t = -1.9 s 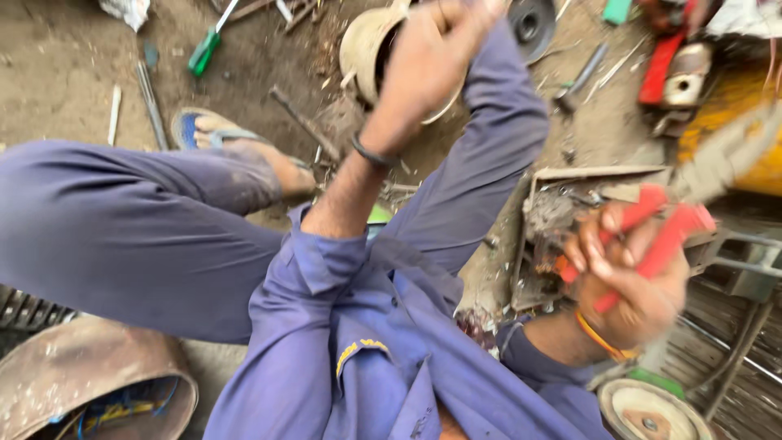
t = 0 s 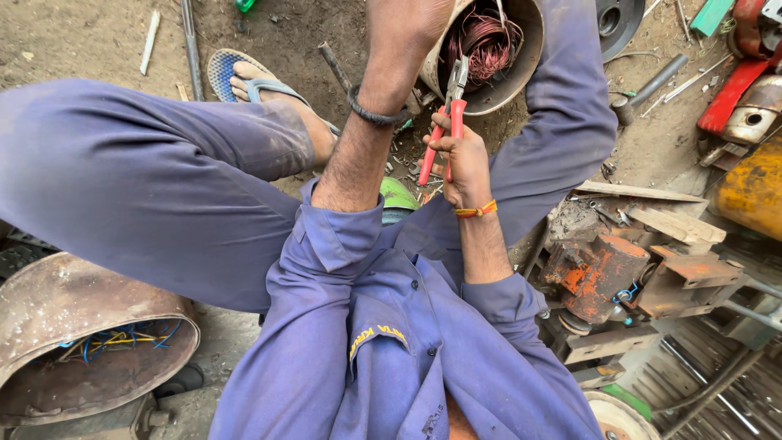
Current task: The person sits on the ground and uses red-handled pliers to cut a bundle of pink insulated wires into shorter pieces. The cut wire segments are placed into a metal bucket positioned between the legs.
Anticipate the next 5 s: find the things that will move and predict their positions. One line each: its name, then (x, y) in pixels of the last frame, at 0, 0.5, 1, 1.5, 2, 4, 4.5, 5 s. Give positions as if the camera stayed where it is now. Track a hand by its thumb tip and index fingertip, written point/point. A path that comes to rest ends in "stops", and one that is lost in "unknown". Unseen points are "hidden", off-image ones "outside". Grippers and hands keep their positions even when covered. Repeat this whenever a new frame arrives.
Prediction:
red-handled pliers: (452, 105) (486, 123) (728, 239) (580, 133) (627, 120) (485, 125) (467, 121) (460, 121)
cream cylindrical motor housing with copper windings: hidden hidden hidden (512, 112) (512, 112) (502, 67) (473, 46) (473, 46)
right hand: (435, 141)/(434, 114) (479, 172)/(479, 128) (621, 300)/(657, 298) (511, 205)/(537, 196) (544, 195)/(576, 181) (478, 167)/(484, 147) (476, 148)/(463, 135) (457, 142)/(448, 142)

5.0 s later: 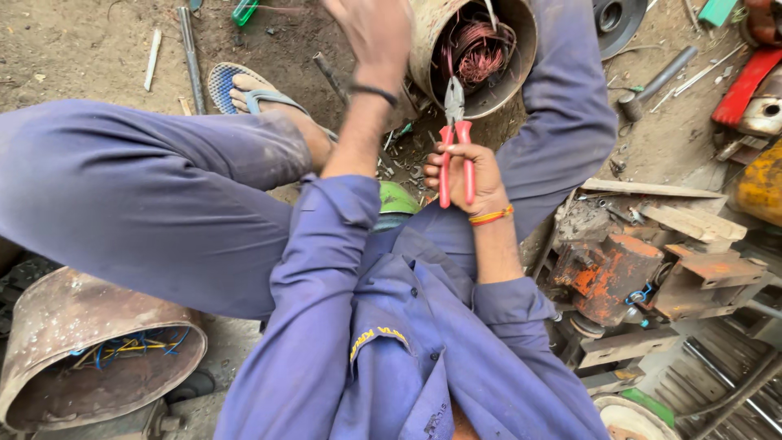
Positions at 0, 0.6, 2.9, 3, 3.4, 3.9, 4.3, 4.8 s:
red-handled pliers: (456, 126) (477, 142) (457, 125) (459, 122) (474, 137) (655, 240) (470, 151) (457, 157)
bunch of copper wire strands: hidden hidden hidden hidden (460, 73) outside (505, 32) hidden
left hand: outside (430, 11)/(424, 21) unknown
right hand: (453, 147)/(445, 147) (478, 167)/(472, 168) (460, 132)/(440, 135) (458, 134)/(442, 137) (465, 163)/(460, 156) (609, 266)/(609, 242) (441, 188)/(438, 170) (456, 173)/(441, 162)

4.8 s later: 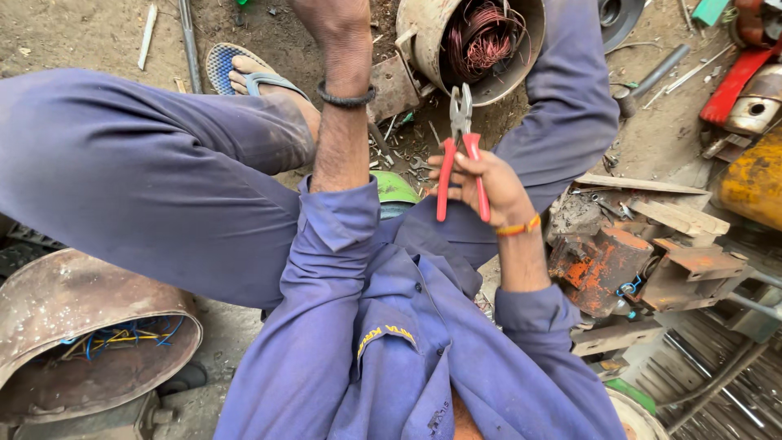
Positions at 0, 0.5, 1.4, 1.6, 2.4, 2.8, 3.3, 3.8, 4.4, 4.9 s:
red-handled pliers: (461, 138) (459, 100) (615, 259) (545, 139) (460, 134) (450, 110) (456, 104) (594, 251) (469, 161) (469, 157)
cream cylindrical motor housing with copper windings: (472, 40) (472, 40) (463, 8) (463, 52) (470, 45) (466, 41) (455, 28) (475, 46) (458, 55) (458, 55)
bunch of copper wire strands: hidden hidden (657, 90) outside hidden hidden hidden hidden hidden hidden
bunch of copper wire strands: hidden hidden hidden hidden hidden hidden hidden (610, 140) (502, 27) hidden
right hand: (459, 155)/(443, 144) (463, 105)/(444, 110) (586, 299)/(576, 274) (508, 186)/(511, 163) (461, 143)/(444, 145) (460, 110)/(437, 124) (451, 124)/(448, 119) (577, 277)/(563, 259) (452, 195)/(445, 175) (461, 175)/(450, 168)

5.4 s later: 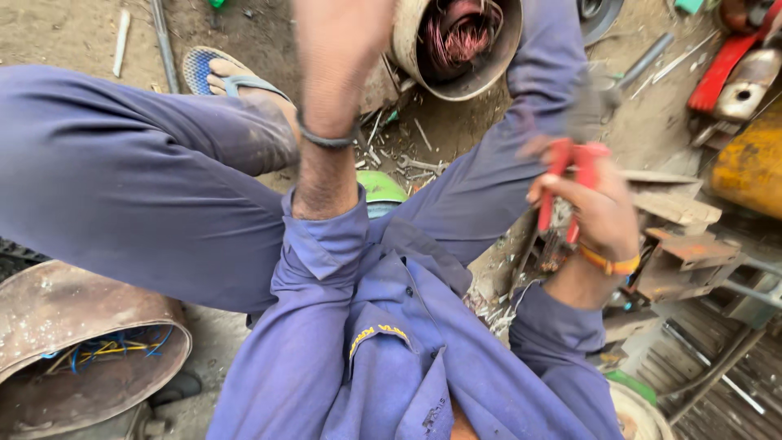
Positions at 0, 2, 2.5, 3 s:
red-handled pliers: (575, 149) (444, 118) (441, 104) (447, 106)
right hand: (552, 183)/(551, 158) (441, 132)/(433, 127) (435, 109)/(421, 114) (454, 129)/(444, 137)

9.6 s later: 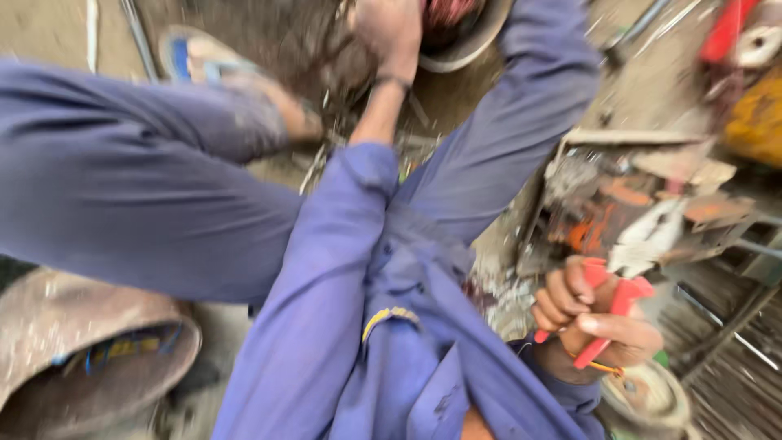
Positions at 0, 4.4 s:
red-handled pliers: (620, 271) (416, 72)
right hand: (579, 309)/(579, 286) (412, 89)/(405, 112)

